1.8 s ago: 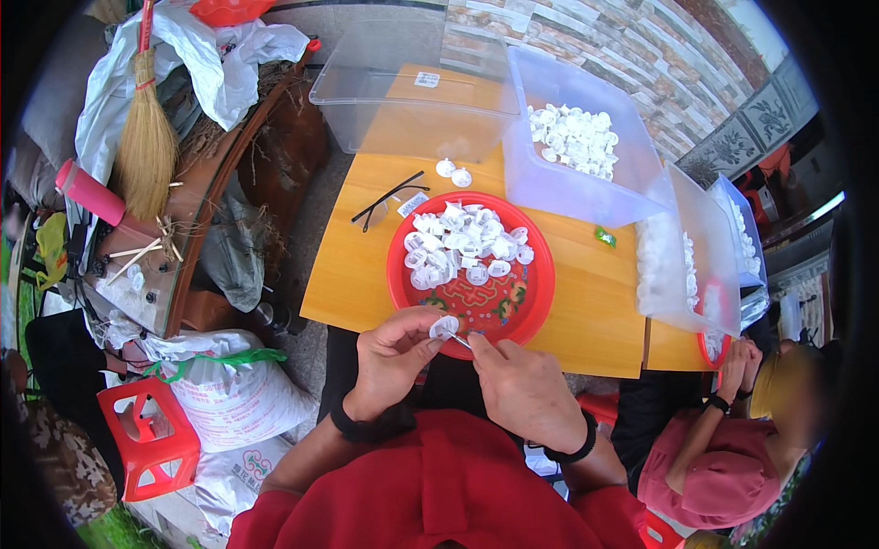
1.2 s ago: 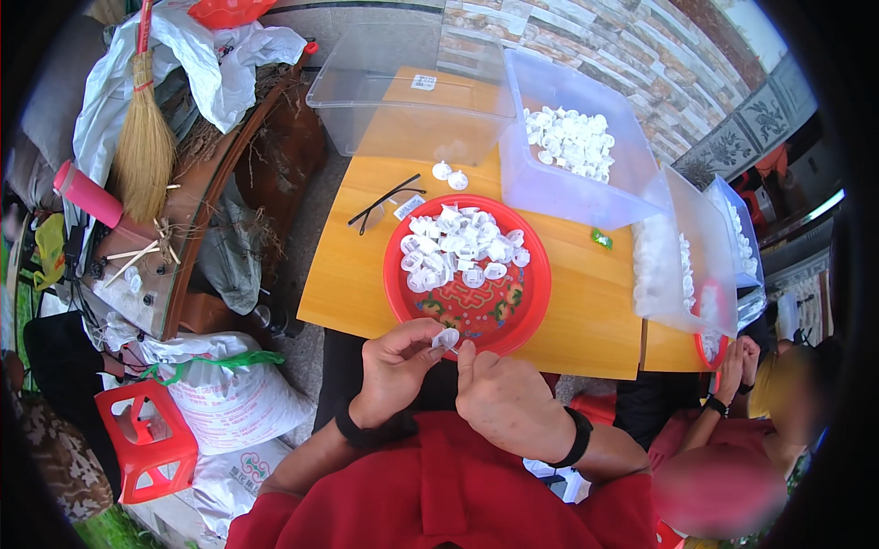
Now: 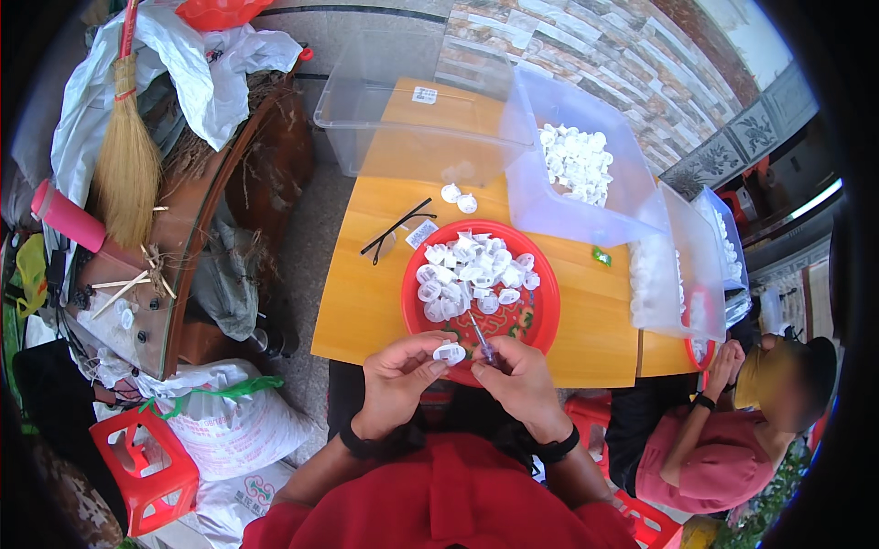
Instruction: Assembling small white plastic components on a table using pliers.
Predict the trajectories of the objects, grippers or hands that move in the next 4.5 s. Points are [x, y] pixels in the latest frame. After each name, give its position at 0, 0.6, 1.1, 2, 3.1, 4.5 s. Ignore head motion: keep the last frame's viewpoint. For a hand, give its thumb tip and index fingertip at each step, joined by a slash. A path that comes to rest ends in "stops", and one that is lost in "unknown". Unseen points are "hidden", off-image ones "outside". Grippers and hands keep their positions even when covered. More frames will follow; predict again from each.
small purple-handled screwdriver: [485, 346] [483, 345] [512, 348] [562, 318] [563, 321] [570, 326]
small round white plastic component: [449, 354] [467, 356] [495, 361] hidden hidden hidden
left hand: [443, 364]/[445, 340] [459, 371]/[461, 346] [475, 377]/[477, 339] [451, 359]/[457, 341] [431, 321]/[438, 301] [442, 355]/[444, 333]
right hand: [474, 368]/[477, 359] [477, 368]/[475, 365] [508, 367]/[508, 366] [559, 320]/[552, 332] [557, 326]/[551, 328] [564, 331]/[558, 336]

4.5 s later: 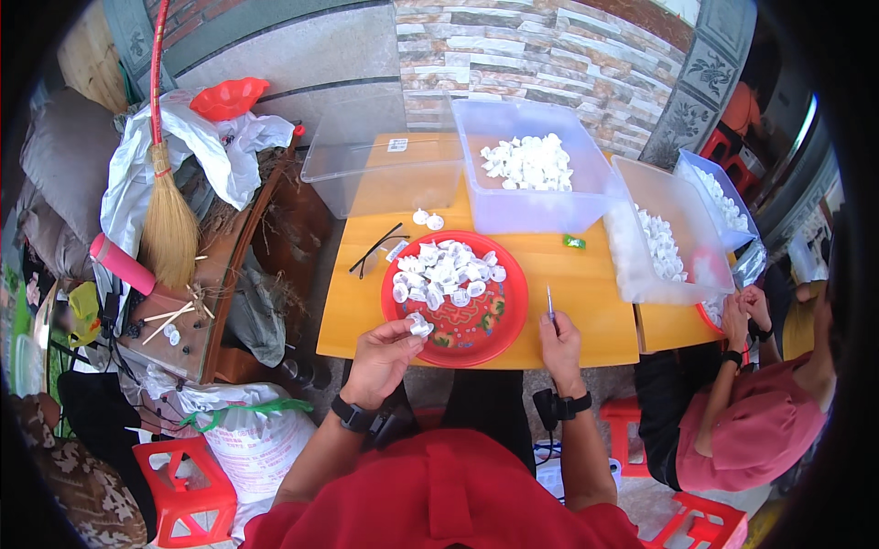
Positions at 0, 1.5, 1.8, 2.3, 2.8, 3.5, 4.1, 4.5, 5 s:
small purple-handled screwdriver: [552, 312] [468, 349] [463, 356] [467, 356] [454, 348] [451, 347] [452, 352] [457, 351] [457, 347]
small round white plastic component: [422, 329] [436, 334] [437, 334] [442, 331] [435, 334] stops
left hand: [415, 342]/[415, 322] [429, 343]/[434, 320] [429, 341]/[434, 317] [435, 340]/[439, 317] [429, 340]/[434, 318] stops
right hand: [546, 317]/[543, 324] [474, 362]/[470, 338] [469, 373]/[465, 347] [471, 371]/[469, 345] [472, 371]/[456, 323] [478, 379]/[457, 336] [470, 372]/[452, 328] [469, 370]/[446, 331] [471, 366]/[463, 339]

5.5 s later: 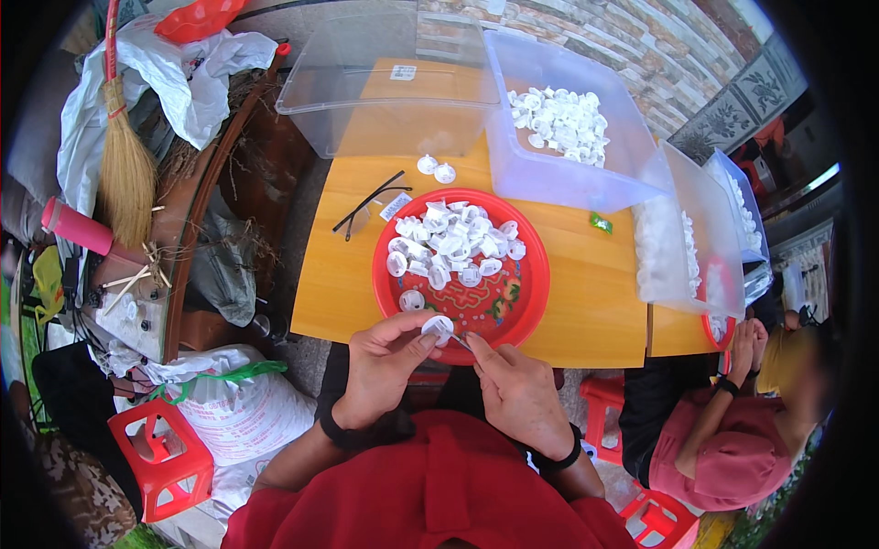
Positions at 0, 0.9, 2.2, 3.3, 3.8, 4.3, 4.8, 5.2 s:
right hand: [486, 372]/[478, 335] [487, 372]/[478, 334] [480, 375]/[473, 334] [462, 370]/[458, 331] [479, 376]/[474, 330] [477, 376]/[471, 329] [476, 378]/[459, 333] [490, 376]/[476, 333]

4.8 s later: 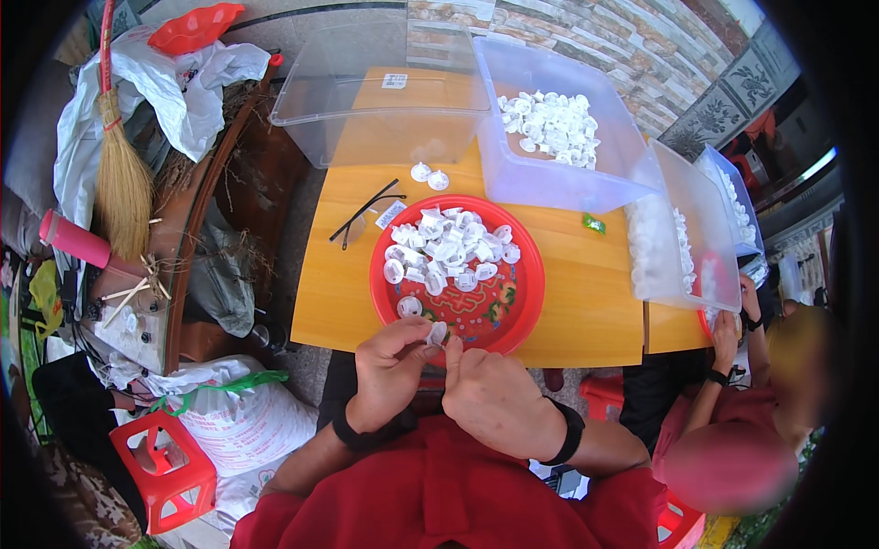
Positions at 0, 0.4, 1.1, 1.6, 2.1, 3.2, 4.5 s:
left hand: [433, 347]/[432, 331] [430, 340]/[430, 311] [429, 345]/[431, 322] [425, 344]/[428, 319] [433, 349]/[437, 325] [431, 347]/[433, 323] [433, 351]/[437, 330]
right hand: [475, 381]/[457, 338] [489, 378]/[474, 336] [482, 383]/[474, 340] [482, 378]/[472, 337] [487, 385]/[472, 344] [453, 349]/[458, 346] [478, 388]/[461, 344]

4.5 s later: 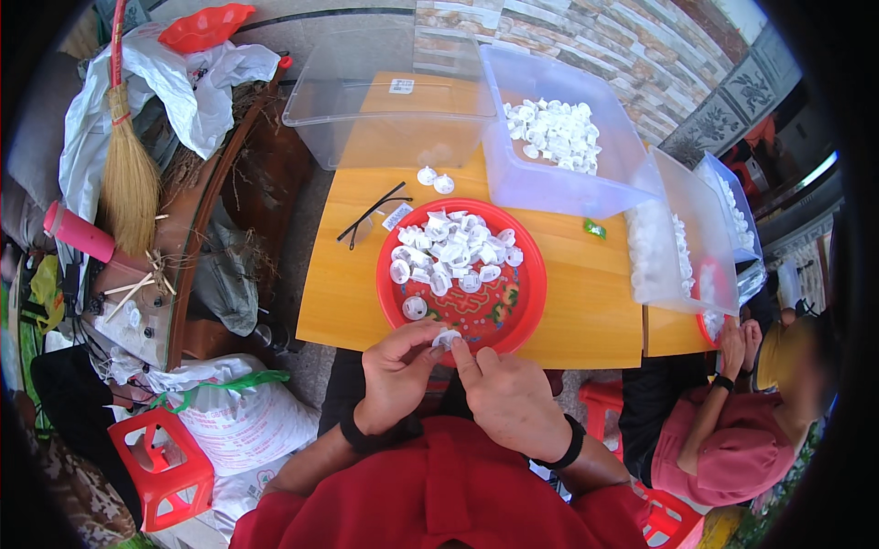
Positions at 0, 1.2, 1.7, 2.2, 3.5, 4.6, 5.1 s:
small purple-handled screwdriver: hidden [465, 335] [616, 199] [488, 338] [482, 339] [474, 357] [472, 358]
small round white plastic component: [415, 307] [415, 307] [415, 307] [416, 306] [462, 351] [448, 337] [444, 337]
left hand: [438, 350]/[443, 329] [441, 358]/[440, 330] [391, 312]/[383, 290] [411, 305]/[405, 284] [451, 354]/[459, 331] [443, 352]/[445, 320] [442, 351]/[445, 321]
right hand: [482, 386]/[466, 343] [460, 352]/[462, 337] [606, 178]/[592, 167] [483, 354]/[479, 338] [475, 354]/[476, 346] [487, 382]/[478, 349] [483, 379]/[476, 345]

